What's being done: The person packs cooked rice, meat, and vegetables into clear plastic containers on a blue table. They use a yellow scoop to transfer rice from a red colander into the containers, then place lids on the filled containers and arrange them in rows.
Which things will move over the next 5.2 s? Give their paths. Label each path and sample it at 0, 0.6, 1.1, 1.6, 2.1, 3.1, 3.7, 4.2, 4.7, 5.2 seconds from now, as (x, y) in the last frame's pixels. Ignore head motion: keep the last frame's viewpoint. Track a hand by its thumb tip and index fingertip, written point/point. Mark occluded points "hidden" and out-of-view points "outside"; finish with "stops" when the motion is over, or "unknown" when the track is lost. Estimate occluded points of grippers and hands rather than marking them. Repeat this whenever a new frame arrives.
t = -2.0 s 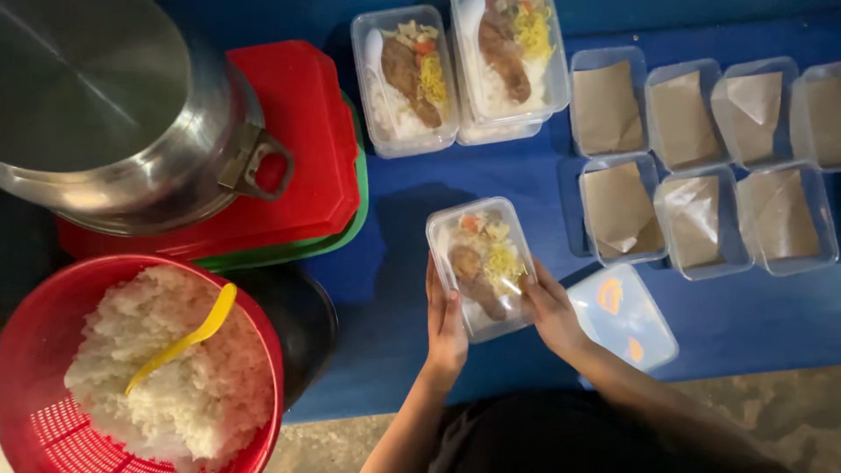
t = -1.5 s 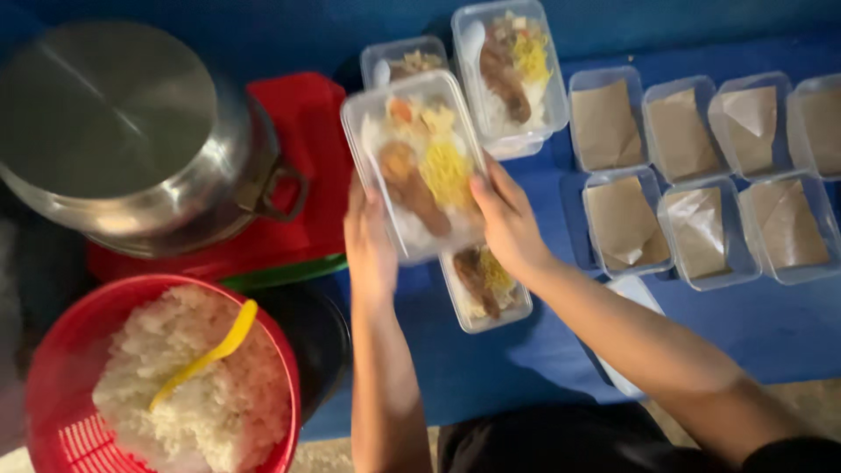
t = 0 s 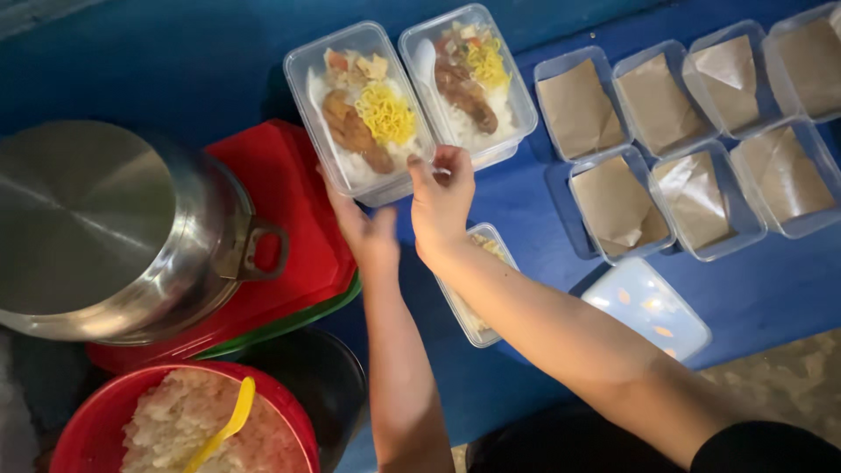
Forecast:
lidded meal container: (359, 109) (378, 101) stops
lidded meal container: (478, 289) (478, 289) (544, 284) (611, 78) (524, 69) (506, 81) (534, 68) (518, 70) (501, 149) (501, 149)
stack of plastic lids: (647, 315) (647, 315) (647, 315) (647, 315) (647, 315) (647, 315) (647, 315) (647, 315) (700, 318) (575, 318)
left hand: (392, 202)/(325, 159) (383, 254)/(360, 231) (532, 347)/(514, 316) (535, 189)/(495, 170) (506, 164)/(466, 144) (485, 156)/(481, 152) (514, 161)/(492, 152) (500, 134)/(490, 121) (651, 333)/(643, 342) (545, 330)/(520, 326)
right hand: (413, 159)/(428, 159) (504, 208)/(510, 192) (586, 324)/(579, 290) (629, 106)/(615, 70) (564, 77)/(554, 64) (550, 128)/(550, 114) (611, 103)/(610, 81) (580, 88)/(581, 69) (703, 341)/(724, 309) (721, 351)/(711, 323)

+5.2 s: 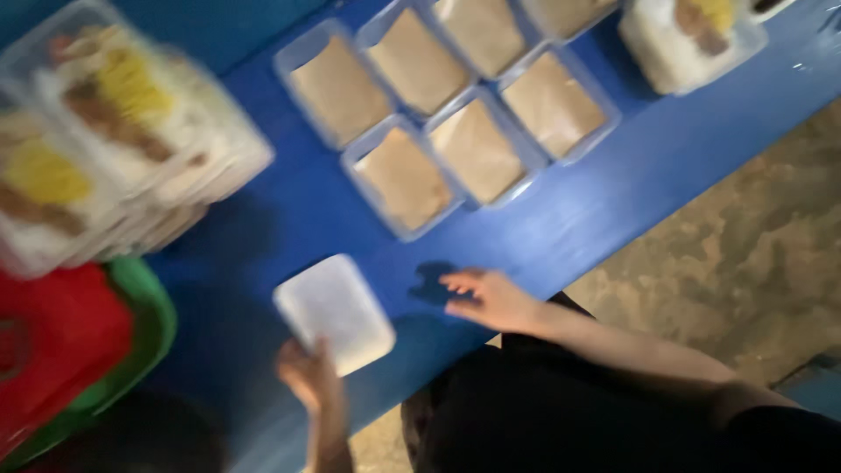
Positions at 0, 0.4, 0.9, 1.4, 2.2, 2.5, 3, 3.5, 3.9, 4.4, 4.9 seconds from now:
stack of plastic lids: (334, 314) (310, 359) (310, 359) (310, 359) (310, 359) (309, 342) (336, 360) (305, 376) (314, 381) (267, 370) (267, 370)
short stack of lidded meal containers: (692, 34) (692, 34) (675, 101) (584, 199) (194, 340) (194, 332) (198, 307) (167, 306) stops
paper-lined clear container: (568, 13) (568, 13) (568, 13) (568, 13) (568, 13) (568, 13) (568, 13) (568, 13) (568, 13) (568, 13) (523, 25)
paper-lined clear container: (557, 101) (557, 101) (557, 101) (557, 101) (557, 101) (557, 101) (557, 101) (557, 101) (557, 101) (557, 101) (500, 132)
left hand: (318, 333)/(291, 337) (530, 246)/(520, 244) (638, 120)/(621, 121) (569, 255)/(514, 219) (184, 363)/(196, 337) (181, 350)/(193, 327) (182, 322)/(197, 307) (294, 381)/(278, 365) (293, 396)/(259, 417) (490, 179)/(488, 168) (555, 169)/(556, 160)
right hand: (453, 307)/(448, 280) (740, 82)/(721, 91) (722, 116)/(697, 113) (635, 233)/(611, 184) (251, 270)/(246, 279) (317, 294)/(303, 275) (364, 324)/(381, 306) (338, 391)/(335, 362) (443, 305)/(438, 303) (603, 59)/(605, 30) (594, 54)/(579, 49)

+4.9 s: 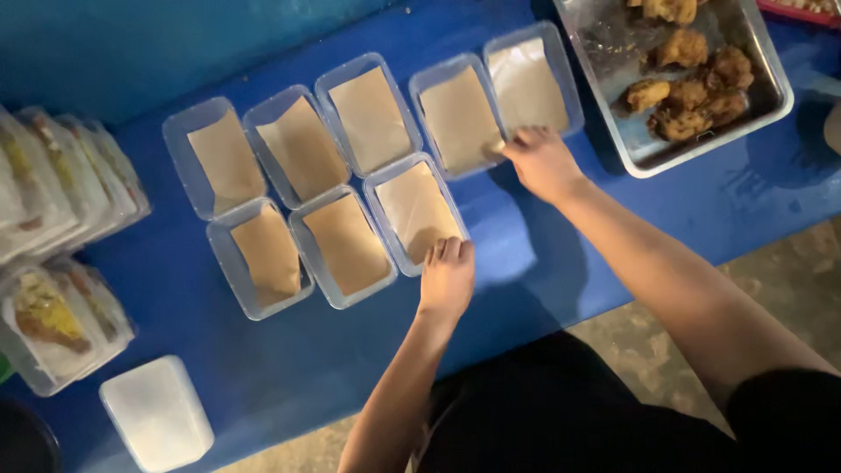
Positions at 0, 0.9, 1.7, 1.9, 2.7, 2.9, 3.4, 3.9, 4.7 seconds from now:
paper-lined clear container: (215, 158) (215, 158) (215, 158) (215, 158) (193, 140) (151, 142) (308, 364) (419, 318) (414, 268)
paper-lined clear container: (298, 145) (298, 145) (298, 145) (298, 145) (287, 115) (280, 103) (510, 290) (497, 283) (514, 282)
paper-lined clear container: (369, 114) (369, 114) (369, 114) (369, 114) (356, 81) (354, 54) (583, 263) (570, 251) (574, 251)
paper-lined clear container: (460, 116) (485, 203) (452, 166) stops
paper-lined clear container: (532, 83) (554, 172) (532, 148) stops
paper-lined clear container: (260, 258) (260, 258) (278, 257) (300, 260) (259, 278) stops
paper-lined clear container: (343, 246) (343, 246) (346, 220) (367, 223) (331, 244) stops
paper-lined clear container: (415, 213) (413, 228) (398, 205) stops
left hand: (463, 258)/(465, 249) (461, 281)/(456, 266) (334, 302)/(321, 273) (344, 305)/(337, 272) (230, 193)/(232, 181) (202, 211)/(204, 197) (338, 432)/(345, 411) (440, 378)/(441, 378) (499, 306)/(498, 279)
right hand: (514, 157)/(501, 150) (542, 243)/(531, 238) (369, 303)/(365, 290) (377, 290)/(371, 284) (325, 118)/(334, 113) (335, 100)/(337, 98) (553, 289)/(563, 290) (533, 282)/(546, 282) (612, 255)/(617, 230)

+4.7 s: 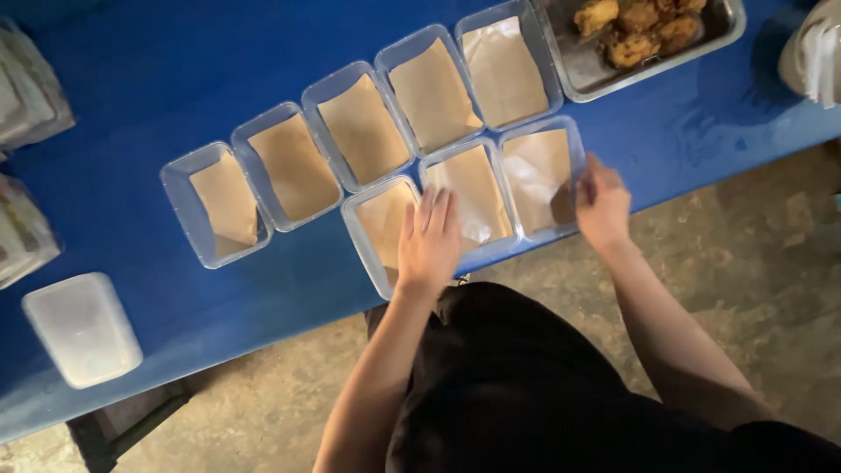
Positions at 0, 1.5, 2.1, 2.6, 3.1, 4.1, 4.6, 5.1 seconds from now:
paper-lined clear container: (469, 197) (461, 153) stops
paper-lined clear container: (543, 177) hidden hidden (388, 155) stops
red colander of rice: outside outside outside outside (122, 330) (164, 296) (175, 301) (165, 307)
yellow rice scoop: hidden outside outside outside outside (141, 284) (143, 310) (142, 258)
left hand: (450, 222)/(451, 191) outside outside outside (144, 406)/(94, 358) (133, 356)/(158, 328) (133, 359)/(155, 333) (120, 373)/(111, 348)
right hand: (580, 179)/(587, 150) outside outside outside (244, 316)/(224, 250) (209, 292)/(199, 280) (199, 319)/(176, 298) (214, 271)/(196, 243)

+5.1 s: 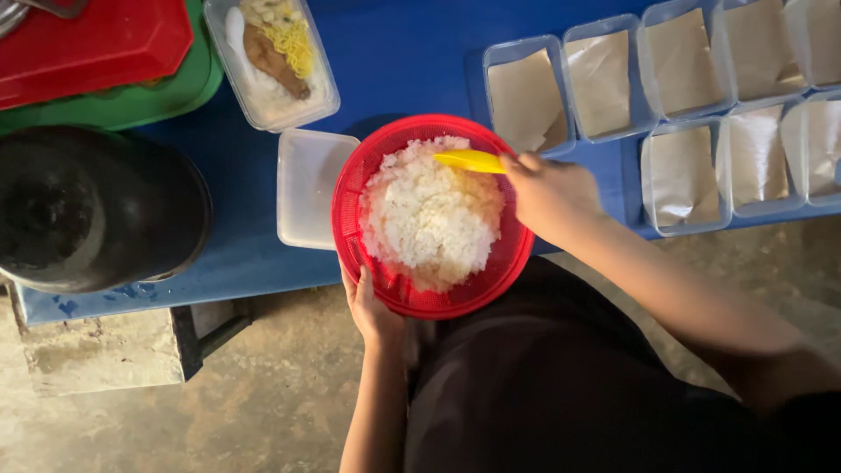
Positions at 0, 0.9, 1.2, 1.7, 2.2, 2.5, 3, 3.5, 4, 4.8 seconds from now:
red colander of rice: (434, 217) (441, 218) (444, 221) (451, 228) (449, 230) (448, 231) (445, 233) (447, 224) stops
yellow rice scoop: (473, 162) (487, 194) (499, 196) (585, 102) (584, 91) (574, 100) (570, 112) (561, 104) (538, 124) (478, 208)
left hand: (365, 267)/(348, 243) (375, 270)/(360, 247) (368, 266)/(363, 248) (364, 255)/(360, 239) (364, 253)/(361, 238) (362, 252)/(359, 237) (358, 251)/(356, 236) (474, 116)/(472, 109) (484, 103)/(480, 109) (358, 274)/(348, 253)
right hand: (525, 194)/(508, 165) (519, 206)/(509, 200) (531, 210)/(518, 205) (590, 142)/(590, 137) (591, 151)/(590, 119) (586, 162)/(584, 127) (584, 169)/(580, 134) (576, 160)/(575, 132) (565, 167)/(562, 139) (503, 224)/(507, 233)

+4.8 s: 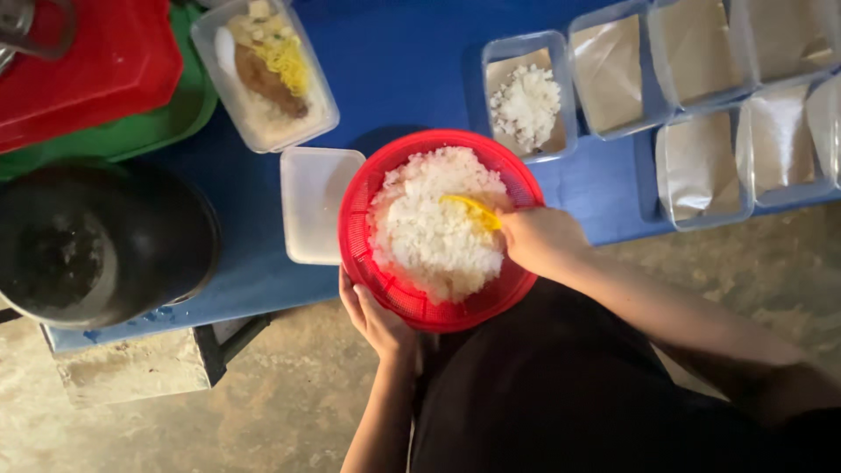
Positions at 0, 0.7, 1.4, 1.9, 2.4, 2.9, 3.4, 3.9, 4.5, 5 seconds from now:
yellow rice scoop: (476, 210) (501, 208) (497, 211) (495, 214) (487, 226) (486, 224) (496, 227) (565, 111) (532, 125) (538, 110)
left hand: (357, 287)/(347, 264) (361, 284)/(346, 261) (282, 181)/(301, 161) (249, 134)/(282, 106) (285, 135)/(327, 145) (300, 124)/(321, 116) (373, 96)/(376, 80) (481, 109)/(479, 98) (475, 125)/(471, 113) (472, 119)/(468, 107)
right hand: (503, 224)/(508, 232) (521, 227)/(525, 215) (520, 234)/(521, 228) (515, 240)/(514, 236) (506, 247)/(508, 243) (508, 245)/(512, 242) (525, 246)/(523, 243) (576, 151)/(578, 132) (566, 166)/(561, 142) (584, 136)/(573, 121)

